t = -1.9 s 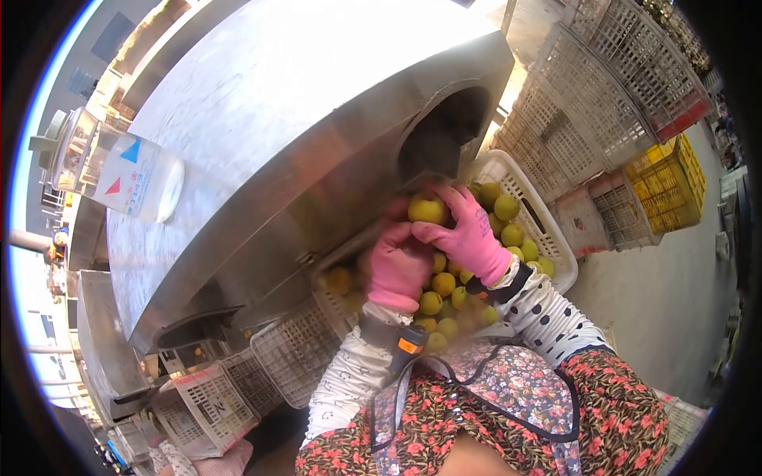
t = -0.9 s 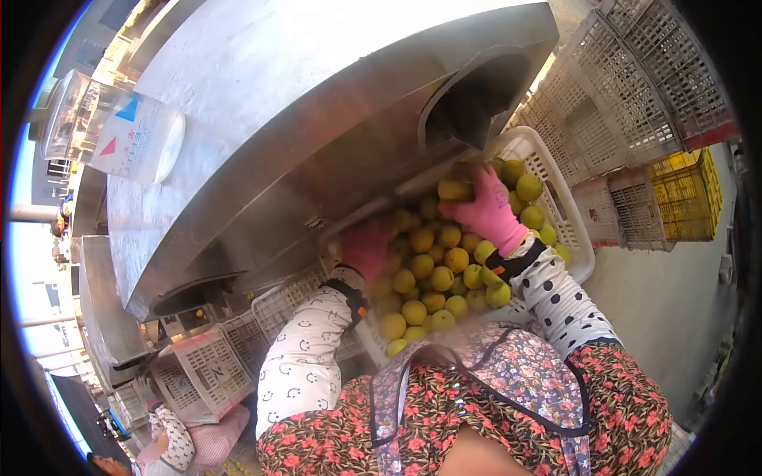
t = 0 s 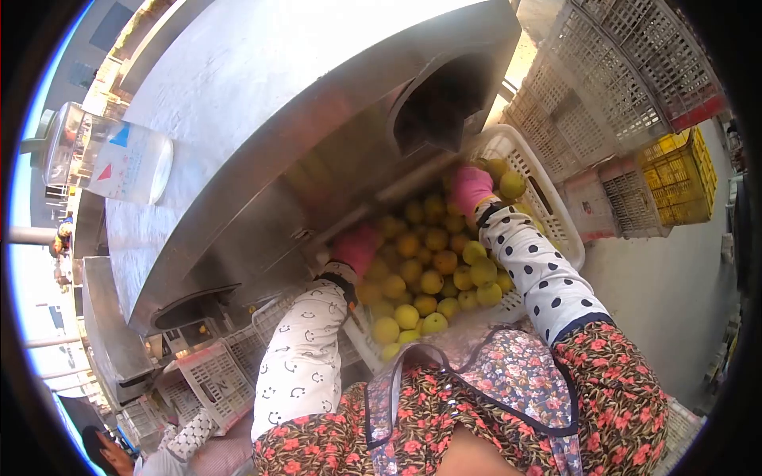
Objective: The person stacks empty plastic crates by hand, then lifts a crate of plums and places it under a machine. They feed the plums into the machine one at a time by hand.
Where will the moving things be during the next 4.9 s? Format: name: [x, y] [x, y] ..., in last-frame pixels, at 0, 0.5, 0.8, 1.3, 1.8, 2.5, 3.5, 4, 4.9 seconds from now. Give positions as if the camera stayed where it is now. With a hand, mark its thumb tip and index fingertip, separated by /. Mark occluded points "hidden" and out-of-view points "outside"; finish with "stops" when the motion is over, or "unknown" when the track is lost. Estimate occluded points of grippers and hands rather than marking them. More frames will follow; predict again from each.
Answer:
yellow-green plum: hidden [415, 246] [407, 224] [440, 160] hidden hidden hidden hidden hidden
yellow plum: hidden [416, 288] [412, 269] [426, 244] [416, 206] hidden hidden hidden hidden
left hand: [369, 250]/[372, 225] [395, 238]/[426, 248] [387, 222]/[419, 233] [411, 184]/[434, 186] [429, 216]/[408, 182] [426, 302]/[423, 269] [444, 303]/[436, 276] [450, 287]/[432, 271] [380, 204]/[429, 222]
right hand: [450, 196]/[460, 184] [448, 141]/[465, 105] [423, 129]/[440, 101] [437, 170]/[449, 143] [415, 226]/[424, 171] [482, 216]/[487, 195] [427, 125]/[445, 102] [454, 190]/[468, 169] [415, 175]/[429, 114]

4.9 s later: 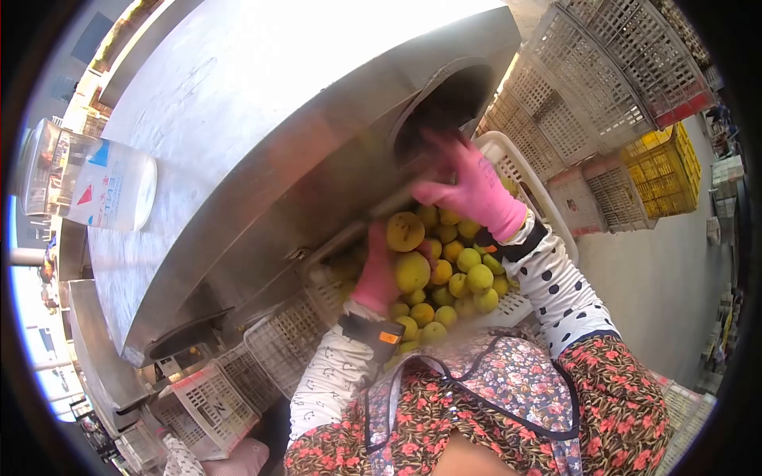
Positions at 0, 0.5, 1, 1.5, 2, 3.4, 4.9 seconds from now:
yellow plum: [405, 231] [440, 166] hidden hidden hidden hidden hidden
yellow-green plum: [411, 271] [432, 259] [401, 218] hidden hidden hidden hidden
yellow-green plum: hidden hidden hidden hidden hidden [409, 251] [422, 114]
yellow-green plum: hidden hidden hidden hidden hidden [413, 287] [406, 227]
left hand: [376, 219]/[426, 235] [427, 226]/[444, 215] [416, 220]/[409, 202] [421, 277]/[409, 257] [460, 290]/[459, 259] [400, 254]/[422, 246] [417, 234]/[403, 215]
right hand: [415, 190]/[427, 126] [424, 188]/[440, 137] [407, 206]/[429, 147] [416, 116]/[432, 90] [504, 249]/[499, 237] [457, 194]/[469, 147] [413, 127]/[429, 94]

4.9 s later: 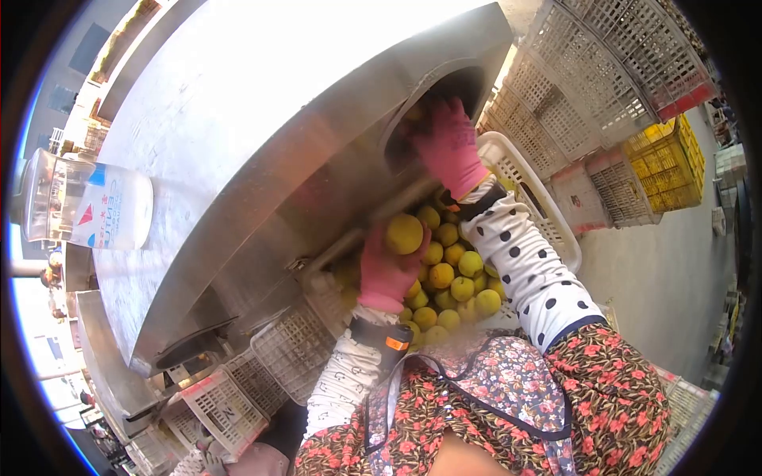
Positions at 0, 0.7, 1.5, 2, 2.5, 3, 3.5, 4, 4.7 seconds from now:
yellow-green plum: [404, 233] [440, 147] hidden hidden hidden hidden hidden hidden hidden
yellow-green plum: hidden hidden [511, 244] [427, 150] hidden hidden hidden hidden hidden
yellow-green plum: hidden hidden hidden hidden hidden [502, 228] [429, 152] [437, 147] hidden
green plum: hidden [494, 264] [494, 264] [494, 264] [485, 281] [476, 298] [465, 280] [406, 299] [424, 214]
left hand: [415, 240]/[401, 221] [400, 261]/[397, 242] [454, 288]/[455, 258] [492, 285]/[478, 253] [495, 288]/[490, 257] [479, 312]/[468, 282] [464, 284]/[471, 281] [413, 276]/[418, 263] [441, 237]/[405, 200]
right hand: [407, 133]/[422, 98] [428, 166]/[444, 133] [515, 263]/[507, 225] [420, 165]/[438, 133] [501, 222]/[494, 192] [504, 232]/[496, 209] [442, 171]/[429, 136] [428, 159]/[446, 130] [419, 240]/[427, 189]

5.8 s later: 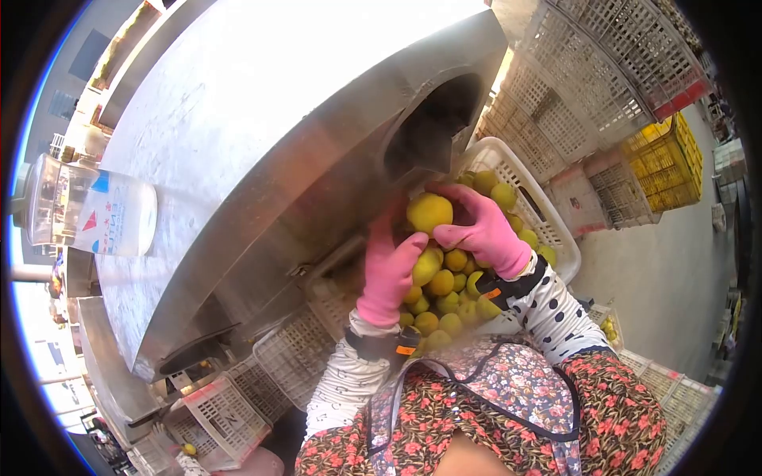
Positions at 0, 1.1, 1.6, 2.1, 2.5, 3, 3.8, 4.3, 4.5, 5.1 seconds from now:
green plum: [425, 264] [439, 163] hidden hidden hidden hidden hidden hidden hidden hidden
yellow-green plum: hidden hidden hidden [445, 213] [437, 158] hidden hidden hidden hidden hidden
yellow plum: hidden hidden hidden hidden hidden hidden [427, 281] [419, 277] [402, 275] [370, 248]
green plum: hidden hidden hidden hidden hidden hidden hidden hidden [399, 310] [397, 285]
left hand: [418, 236]/[406, 200] [386, 225]/[403, 216] [374, 294]/[352, 274] [387, 307]/[370, 277] [390, 307]/[373, 277] [387, 314]/[376, 287] [432, 301]/[421, 270] [428, 290]/[424, 274] [401, 283]/[410, 271] [339, 258]/[396, 235]
right hand: [439, 228]/[428, 196] [424, 177]/[442, 139] [442, 237]/[424, 223] [448, 224]/[437, 195] [425, 169]/[451, 133] [449, 257]/[441, 233] [421, 158]/[449, 130] [448, 250]/[459, 228] [445, 239]/[451, 208] [411, 135]/[421, 99]

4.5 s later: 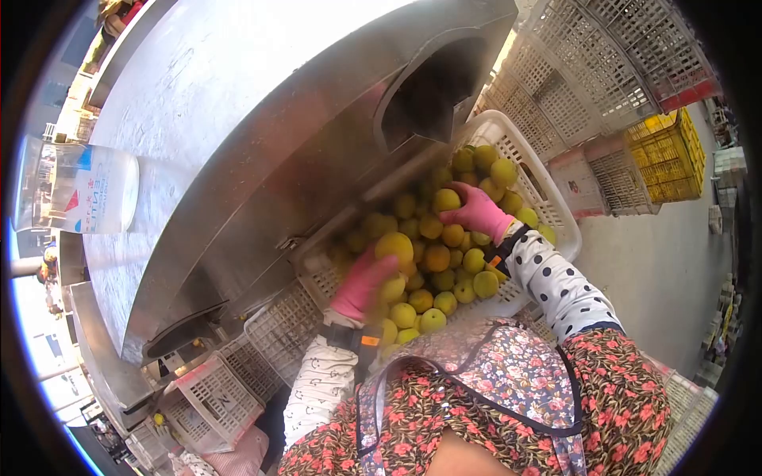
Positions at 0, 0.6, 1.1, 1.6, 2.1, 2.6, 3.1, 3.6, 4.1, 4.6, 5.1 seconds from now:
yellow plum: [394, 250] [361, 220] [374, 211] [387, 216] [391, 200] [436, 127] hidden hidden hidden hidden hidden
yellow plum: hidden [399, 217] [426, 210] [431, 120] hidden hidden hidden hidden hidden hidden hidden
green plum: [391, 287] [389, 260] [399, 258] [401, 259] [403, 240] [406, 221] [398, 215] [415, 171] [414, 192] hidden hidden
left hand: [393, 258]/[403, 246] [327, 230]/[389, 207] [338, 214]/[407, 197] [365, 217]/[404, 211] [414, 210]/[385, 187] [414, 203]/[391, 172] [413, 224]/[396, 205] [396, 203]/[401, 171] [383, 195]/[408, 179] [421, 271]/[410, 247] [412, 264]/[419, 253]
right hand: [440, 214]/[447, 182] [407, 104]/[419, 68] [421, 235]/[420, 178] [419, 145]/[444, 94] [407, 155]/[434, 98] [423, 140]/[440, 112] [415, 109]/[428, 94] [410, 197]/[431, 142] [408, 224]/[412, 151] [434, 95]/[436, 74] [427, 238]/[425, 198]

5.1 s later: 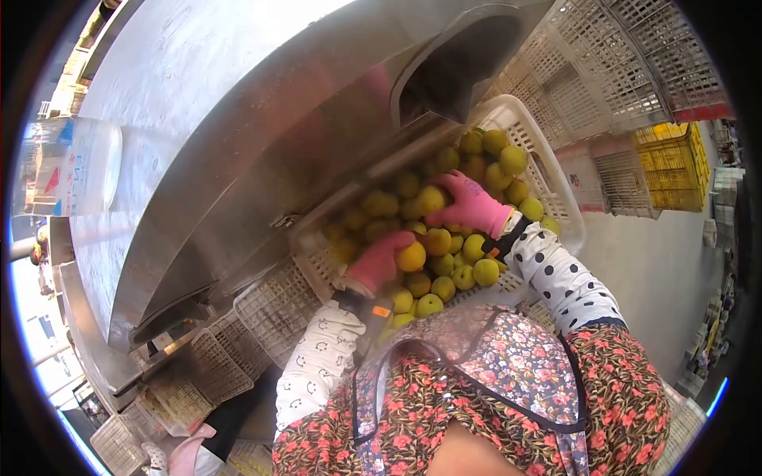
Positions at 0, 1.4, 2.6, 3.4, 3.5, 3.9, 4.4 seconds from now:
yellow-green plum: [431, 200] [454, 97] hidden hidden hidden hidden hidden
yellow plum: [410, 256] [444, 238] [441, 249] [490, 271] [498, 273] [456, 258] [429, 288]
yellow plum: hidden hidden hidden [466, 298] [472, 295] [452, 303] [423, 332]
yellow-green plum: hidden hidden hidden hidden hidden [495, 251] [465, 270]
left hand: [413, 246]/[420, 234] [455, 238]/[445, 219] [451, 269]/[443, 232] [501, 272]/[497, 268] [507, 271]/[501, 269] [432, 254]/[478, 250] [391, 286]/[457, 281]
right hand: [432, 220]/[431, 178] [447, 117]/[463, 85] [534, 248]/[541, 230] [522, 258]/[514, 249] [523, 257]/[510, 248] [502, 268]/[494, 216] [453, 298]/[465, 240]

